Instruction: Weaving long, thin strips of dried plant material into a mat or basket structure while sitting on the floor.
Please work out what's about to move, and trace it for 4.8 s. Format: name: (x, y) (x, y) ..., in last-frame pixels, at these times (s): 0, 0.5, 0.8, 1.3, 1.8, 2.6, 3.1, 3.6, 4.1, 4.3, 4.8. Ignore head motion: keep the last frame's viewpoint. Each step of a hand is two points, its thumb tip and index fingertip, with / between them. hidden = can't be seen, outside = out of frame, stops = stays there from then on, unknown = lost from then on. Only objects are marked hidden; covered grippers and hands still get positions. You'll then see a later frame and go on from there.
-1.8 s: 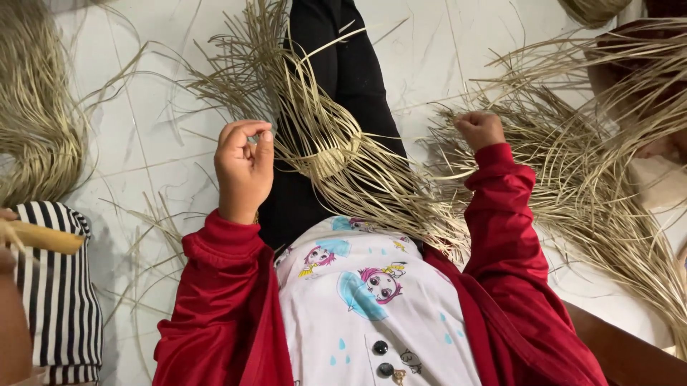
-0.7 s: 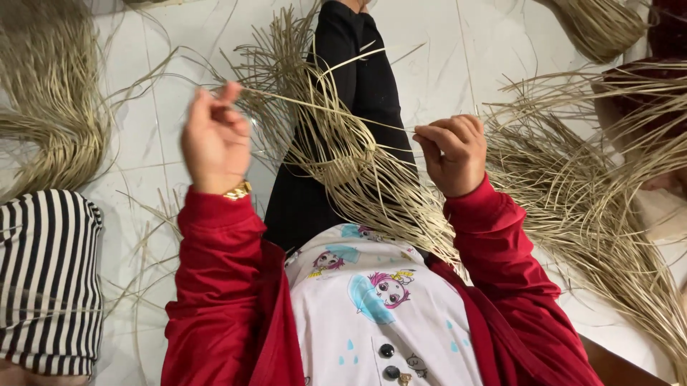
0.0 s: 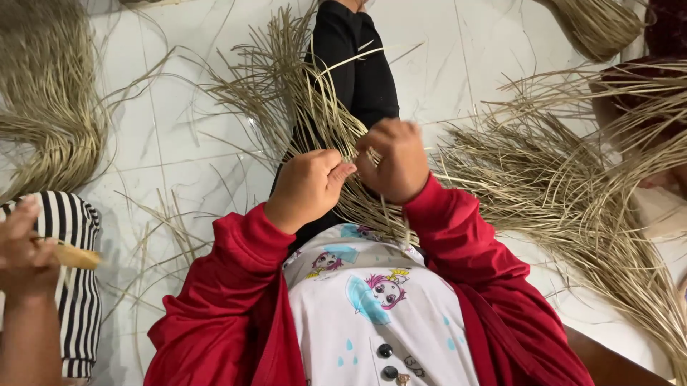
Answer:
long dried plant strip: (378, 182) (423, 115) (356, 71) (378, 108) (459, 52) (377, 159) (373, 151) (508, 236) (420, 215) (425, 219) (426, 225)
left hand: (355, 167)/(329, 181) (242, 175)/(240, 196) (324, 134)/(336, 124) (311, 119)/(315, 117) (234, 123)/(237, 122) (279, 97)/(288, 94) (189, 86)/(191, 84) (202, 75)/(210, 67) (363, 154)/(360, 157) (332, 160)/(323, 155) (335, 164)/(330, 162)
right hand: (364, 148)/(363, 146) (563, 70)/(558, 62) (412, 101)/(405, 105) (456, 85)/(443, 85) (665, 72)/(648, 73) (406, 172)/(399, 178) (468, 185)/(467, 189) (615, 94)/(598, 78) (354, 157)/(357, 154) (347, 161)/(351, 158) (340, 156)/(332, 147)

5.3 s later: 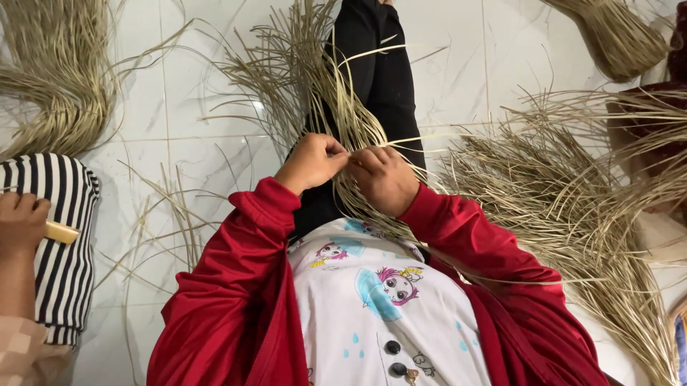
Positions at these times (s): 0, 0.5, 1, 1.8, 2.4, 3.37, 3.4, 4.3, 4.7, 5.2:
partly woven bundle of dried strips: (350, 163) (348, 163) (350, 163) (351, 166) (352, 162) (354, 164) (354, 164) (361, 175) (366, 170) (366, 170)
long dried plant strip: (408, 140) (415, 143) (431, 146) (410, 223) (397, 196) (393, 197) (393, 197) hidden hidden hidden
left hand: (343, 156)/(343, 159) (338, 158)/(338, 161) (348, 152)/(347, 159) (350, 165)/(351, 167) (351, 165)/(353, 162) (354, 168)/(356, 163) (353, 167)/(356, 163) (302, 88)/(300, 107) (278, 75)/(262, 84) (253, 97)/(236, 90)
right hand: (355, 172)/(350, 168) (363, 165)/(359, 157) (358, 151)/(351, 157) (361, 167)/(362, 168) (363, 159)/(359, 158) (363, 163)/(369, 154) (363, 164)/(372, 157) (428, 261)/(425, 252) (541, 205)/(546, 206) (464, 153)/(460, 152)

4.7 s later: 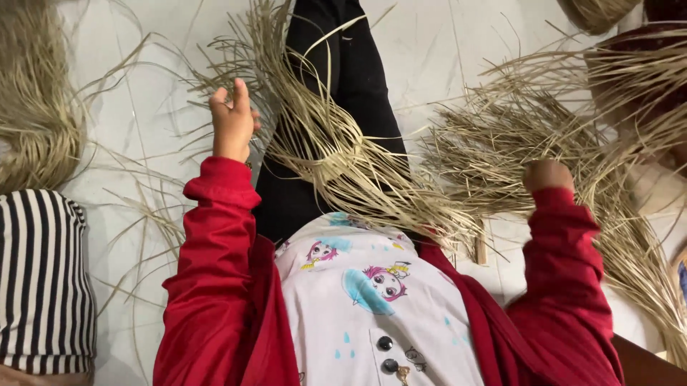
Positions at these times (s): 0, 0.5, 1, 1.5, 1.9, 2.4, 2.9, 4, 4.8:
long dried plant strip: hidden hidden hidden (438, 97) (327, 143) (330, 175) (353, 113) (328, 131) outside
left hand: (240, 82)/(227, 93) (214, 109)/(198, 103) (192, 126)/(180, 117) (239, 137)/(233, 124) (323, 138)/(316, 166) (324, 175)/(322, 204) (307, 225)/(283, 247) (325, 145)/(295, 180) outside
right hand: (528, 177)/(533, 177) (445, 134)/(441, 134) (438, 135)/(439, 135) (442, 102)/(441, 102) (326, 145)/(329, 138) (329, 163)/(322, 162) (408, 24)/(402, 24) (337, 114)/(336, 115) (505, 21)/(525, 15)

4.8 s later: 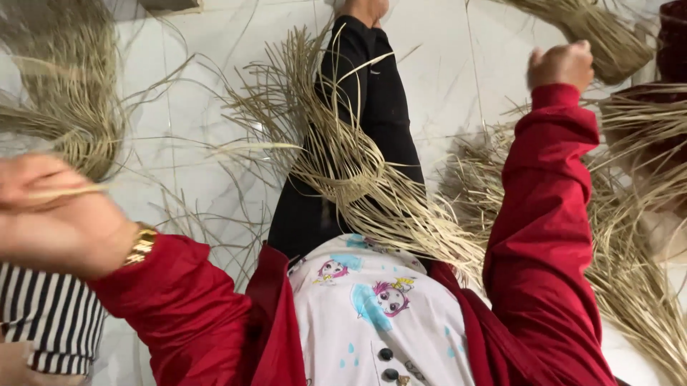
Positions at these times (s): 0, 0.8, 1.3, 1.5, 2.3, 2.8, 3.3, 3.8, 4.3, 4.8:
long dried plant strip: (70, 192) (394, 128) (364, 135) (353, 138) (314, 148) (336, 151) (451, 109) (353, 168) (347, 177) (397, 140)
left hand: (34, 167)/(31, 199) (282, 139)/(286, 136) (177, 138)/(180, 153) (310, 138)/(312, 126) (210, 102)/(207, 97) (203, 95)/(186, 91) (214, 82)/(197, 69) (356, 168)/(348, 159) (339, 182)/(337, 182) (339, 182)/(341, 184)
right hand: (527, 69)/(547, 65) (529, 114)/(533, 112) (686, 126)/(671, 123) (426, 102)/(422, 96) (425, 204)/(422, 207) (458, 205)/(455, 201) (611, 127)/(599, 110) (357, 175)/(360, 174) (353, 176)/(352, 172) (349, 190)/(349, 190)

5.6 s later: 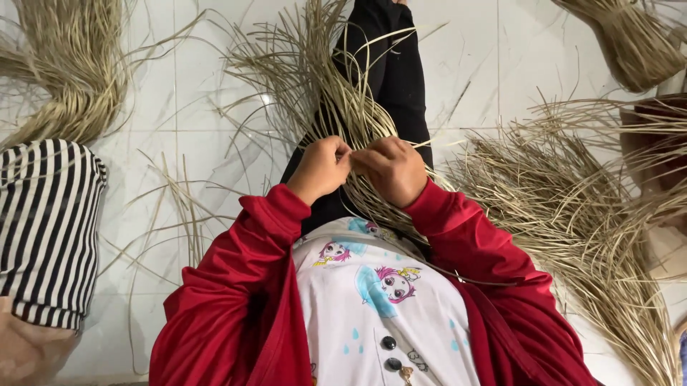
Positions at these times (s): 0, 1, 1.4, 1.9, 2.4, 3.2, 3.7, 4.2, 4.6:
partly woven bundle of dried strips: (355, 164) (361, 165) (361, 163) (363, 164) (373, 164) (367, 160) stops
long dried plant strip: (424, 145) (413, 198) (399, 197) (398, 203) (404, 215) hidden hidden hidden hidden
left hand: (347, 152)/(348, 156) (360, 160)/(358, 161) (365, 162)/(362, 162) (357, 159)/(359, 159) (360, 138)/(352, 138) (294, 100)/(256, 75) (273, 120)/(244, 101) (277, 123)/(252, 102) (304, 113)/(290, 84)
right hand: (364, 161)/(356, 157) (367, 167)/(367, 168) (378, 163)/(376, 164) (371, 170)/(376, 169) (373, 228)/(376, 225) (530, 161)/(522, 165) (477, 150)/(473, 151) (465, 150)/(469, 148) (505, 82)/(502, 82)

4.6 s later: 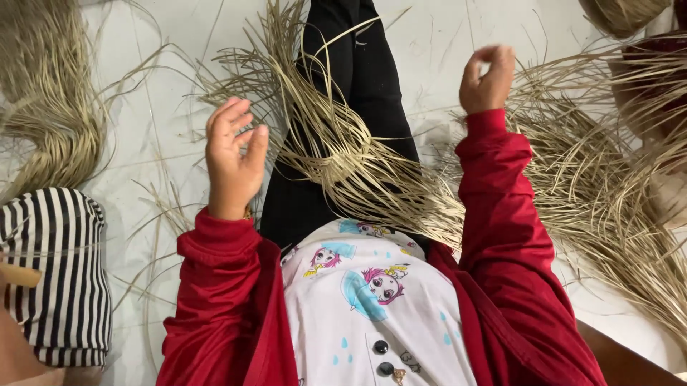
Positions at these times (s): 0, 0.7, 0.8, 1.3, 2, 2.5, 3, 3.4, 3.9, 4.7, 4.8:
long dried plant strip: hidden (343, 135) (342, 139) (340, 133) (337, 126) (262, 85) (331, 109) (57, 152) (316, 104) (319, 128) (318, 128)
left hand: (267, 132)/(248, 106) (353, 136)/(333, 148) (349, 137)/(324, 154) (351, 136)/(332, 146) (316, 145)/(320, 163) (187, 114)/(180, 106) (288, 118)/(290, 137) outside (308, 101)/(314, 89) (179, 85)/(163, 88) (177, 85)/(161, 87)
right hand: (473, 61)/(470, 62) (341, 138)/(349, 139) (341, 138)/(348, 139) (347, 139)/(345, 136) (364, 105)/(359, 105) (400, 102)/(393, 101) (384, 92)/(379, 93) (452, 66)/(451, 69) (314, 117)/(306, 104) (458, 177)/(455, 180) (460, 177)/(458, 180)

